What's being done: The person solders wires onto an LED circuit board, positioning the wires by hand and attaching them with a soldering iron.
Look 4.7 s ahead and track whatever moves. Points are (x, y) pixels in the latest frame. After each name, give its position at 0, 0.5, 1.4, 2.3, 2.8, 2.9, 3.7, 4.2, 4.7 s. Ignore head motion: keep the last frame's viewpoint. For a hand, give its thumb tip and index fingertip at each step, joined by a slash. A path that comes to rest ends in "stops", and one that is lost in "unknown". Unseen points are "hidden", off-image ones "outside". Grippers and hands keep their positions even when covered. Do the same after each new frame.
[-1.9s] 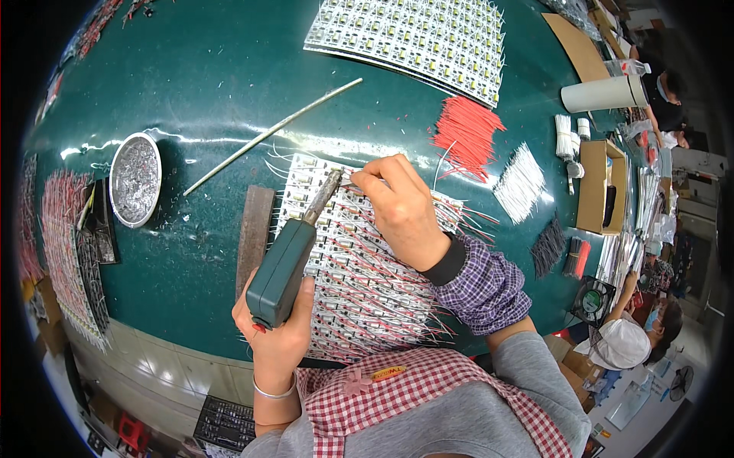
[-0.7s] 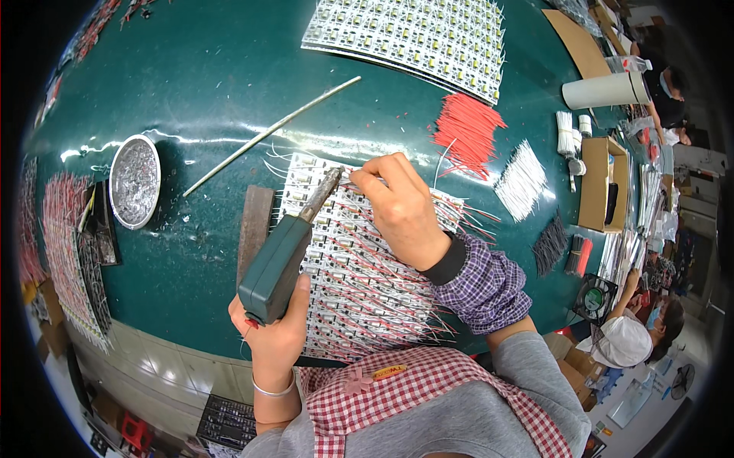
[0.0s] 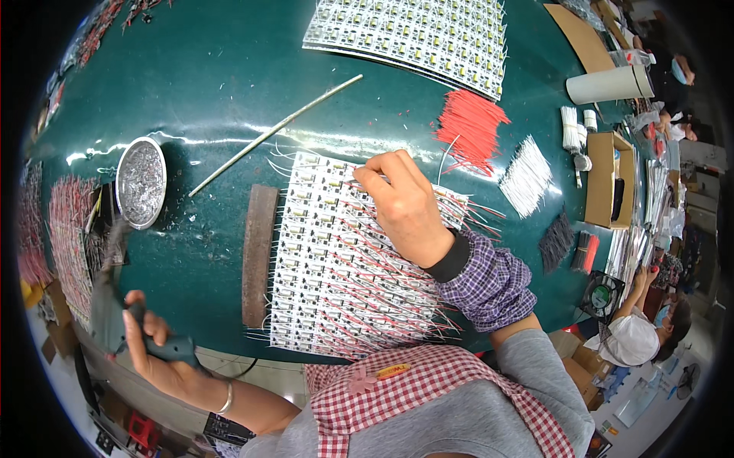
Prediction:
green soldering gun: (109, 303) (244, 277) (237, 289) (255, 293) (282, 282) (283, 281) (271, 288) (270, 294) (278, 300)
left hand: (125, 313)/(126, 292) (278, 305)/(247, 267) (257, 301)/(219, 289) (289, 314)/(260, 290) (306, 308)/(285, 288) (308, 305)/(289, 288) (295, 308)/(276, 291) (294, 313)/(273, 295) (300, 320)/(276, 300)
right hand: (380, 189)/(362, 174) (376, 190)/(358, 174) (377, 189)/(360, 176) (373, 207)/(355, 191) (372, 209)/(354, 191) (372, 209)/(354, 191) (368, 211)/(356, 192) (375, 219)/(356, 201) (366, 228)/(347, 211)

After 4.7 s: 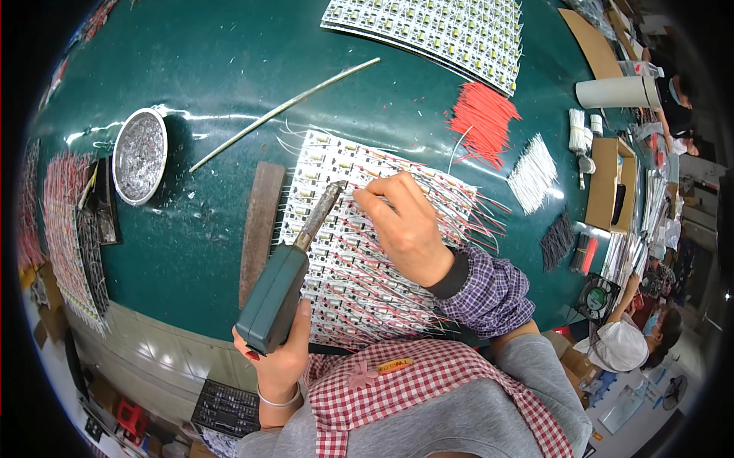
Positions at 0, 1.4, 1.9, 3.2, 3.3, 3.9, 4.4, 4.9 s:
green soldering gun: (280, 283) (276, 291) (280, 296) (275, 307) (274, 308) (283, 311) stops
left hand: (301, 305)/(278, 283) (301, 307)/(282, 296) (301, 314)/(284, 303) (301, 321)/(281, 309) (300, 323)/(280, 312) (303, 330)/(285, 317) stops
right hand: (376, 212)/(359, 193) (379, 217)/(366, 198) (375, 228)/(359, 208) (377, 233)/(363, 212) (378, 238)/(363, 217) (370, 241)/(352, 225) stops

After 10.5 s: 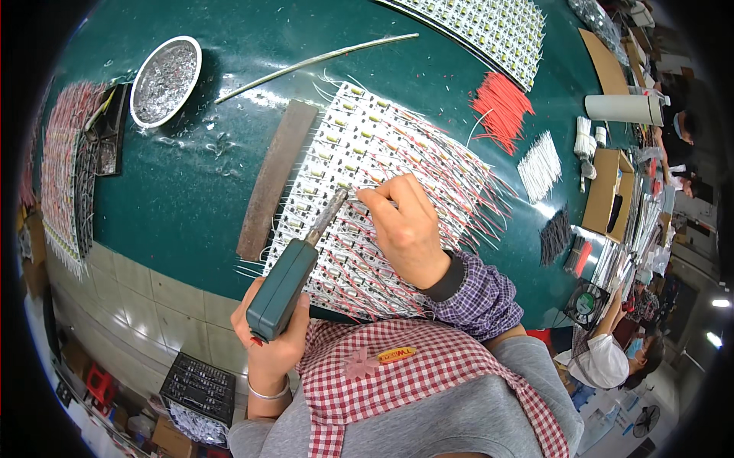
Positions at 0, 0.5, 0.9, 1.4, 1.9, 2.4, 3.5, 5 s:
green soldering gun: (289, 277) (274, 284) (275, 285) (277, 292) (282, 289) (272, 293) (244, 295) (278, 300)
left hand: (301, 295)/(290, 288) (294, 303)/(278, 289) (296, 303)/(281, 288) (295, 310)/(282, 297) (297, 308)/(284, 301) (289, 314)/(276, 299) (281, 319)/(261, 293) (294, 319)/(282, 309)
right hand: (377, 206)/(364, 193) (378, 208)/(366, 193) (381, 213)/(369, 194) (371, 226)/(359, 208) (367, 222)/(356, 208) (369, 226)/(357, 207) (369, 223)/(357, 207) (361, 238)/(351, 227)

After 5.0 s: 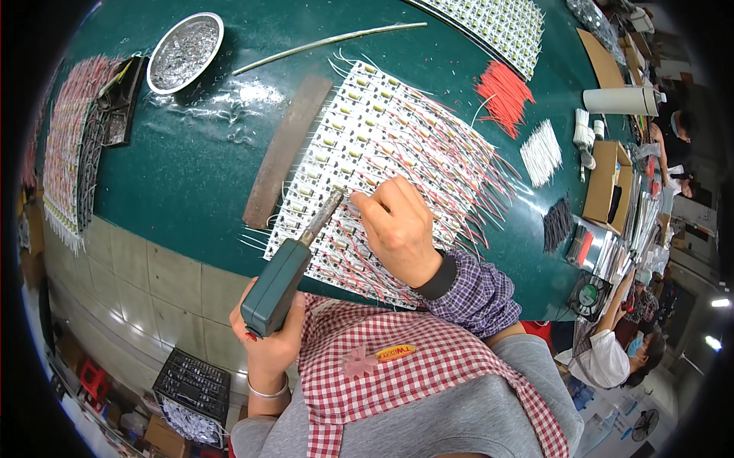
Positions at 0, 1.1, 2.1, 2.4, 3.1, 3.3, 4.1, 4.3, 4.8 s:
green soldering gun: (282, 275) (271, 292) (270, 296) (267, 299) (274, 303) (276, 302) (265, 311) (265, 316) (274, 314)
left hand: (297, 296)/(285, 285) (290, 307)/(278, 296) (290, 311)/(280, 302) (289, 315)/(274, 306) (287, 321)/(278, 314) (290, 321)/(280, 314) (286, 325)/(273, 319) (284, 329)/(271, 321) (287, 331)/(277, 326)
right hand: (370, 212)/(360, 200) (364, 218)/(354, 211) (357, 222)/(351, 213) (360, 222)/(352, 212) (352, 232)/(345, 229) (350, 232)/(344, 229) (350, 231)/(345, 229) (349, 245)/(341, 242) (347, 244)/(339, 242)

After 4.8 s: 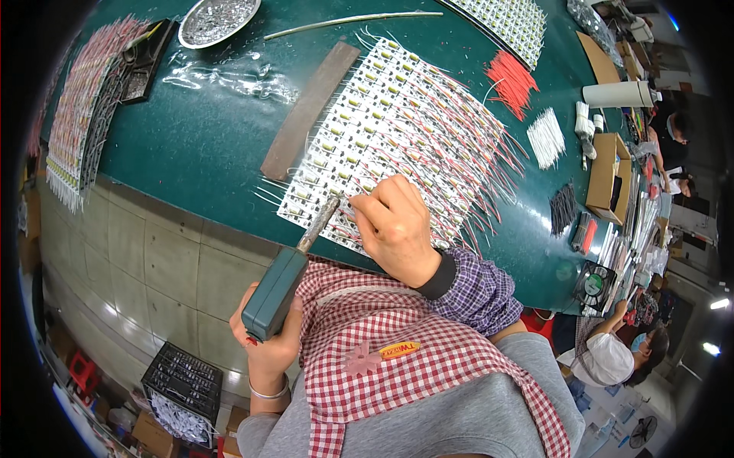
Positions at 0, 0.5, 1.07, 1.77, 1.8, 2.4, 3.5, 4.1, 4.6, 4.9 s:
green soldering gun: (281, 281) (259, 289) (255, 276) (246, 271) (247, 270) (248, 269) (253, 286) (270, 297) (277, 294) (262, 302)
single white wire: (489, 90) (489, 90) (489, 90) (478, 96) (473, 93) (525, 134) (363, 213) (344, 215) stops
left hand: (294, 301)/(283, 294) (285, 306)/(271, 291) (284, 295)/(268, 278) (267, 284)/(253, 267) (268, 285)/(253, 267) (273, 284)/(261, 266) (275, 303)/(258, 285) (288, 310)/(276, 300) (290, 313)/(280, 303) (284, 317)/(270, 304)
right hand: (364, 208)/(357, 203) (362, 209)/(357, 204) (410, 189)/(411, 184) (480, 97)/(482, 92) (482, 95)/(484, 90) (525, 140)/(527, 138) (378, 209)/(376, 202) (351, 217)/(354, 214) stops

